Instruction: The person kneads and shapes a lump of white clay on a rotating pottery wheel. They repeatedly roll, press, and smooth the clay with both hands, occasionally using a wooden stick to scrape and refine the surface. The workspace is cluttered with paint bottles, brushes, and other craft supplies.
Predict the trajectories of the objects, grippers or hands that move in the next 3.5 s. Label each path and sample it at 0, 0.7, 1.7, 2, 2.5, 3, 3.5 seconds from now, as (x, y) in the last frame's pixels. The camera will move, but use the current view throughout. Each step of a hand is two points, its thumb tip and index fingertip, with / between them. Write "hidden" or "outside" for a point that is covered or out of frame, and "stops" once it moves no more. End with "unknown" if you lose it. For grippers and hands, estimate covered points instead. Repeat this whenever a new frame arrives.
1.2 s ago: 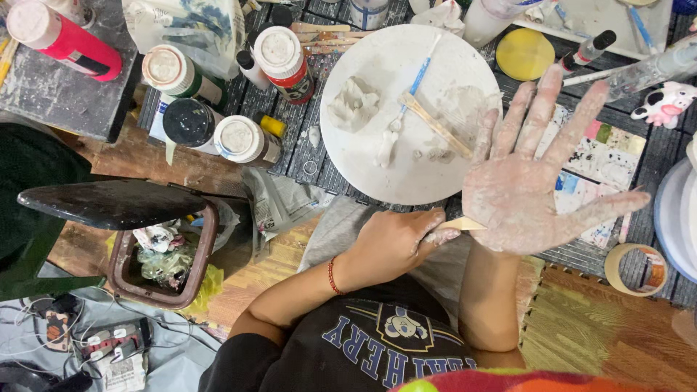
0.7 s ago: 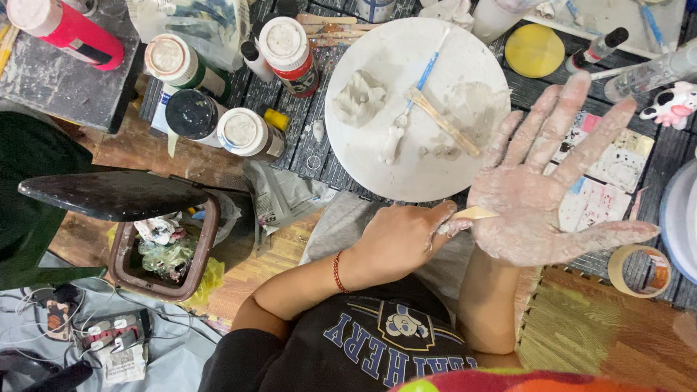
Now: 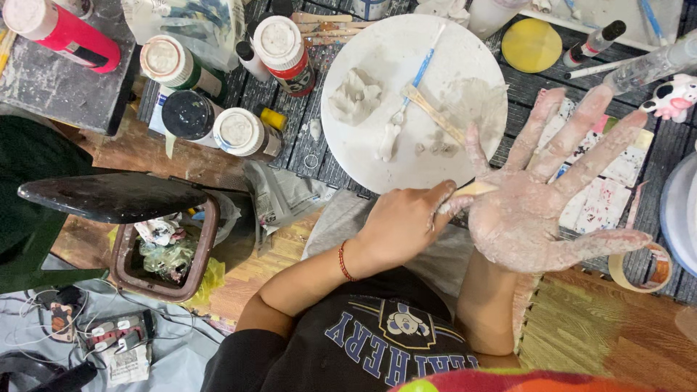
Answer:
small flat wooden sculpting tool: (472, 189) (460, 158) (453, 125) (492, 200) (483, 189) (483, 175) (449, 148)
left hand: (458, 210)/(452, 184) (443, 185)/(441, 159) (443, 153)/(436, 131) (467, 220)/(470, 198) (468, 209)/(462, 189) (465, 194)/(455, 179) (435, 165)/(431, 151)
right hand: (654, 244)/(643, 128) (602, 290)/(664, 187) (635, 278)/(693, 190) (641, 310)/outside (574, 290)/(682, 233) (492, 262)/(614, 256) (517, 220)/(641, 198)

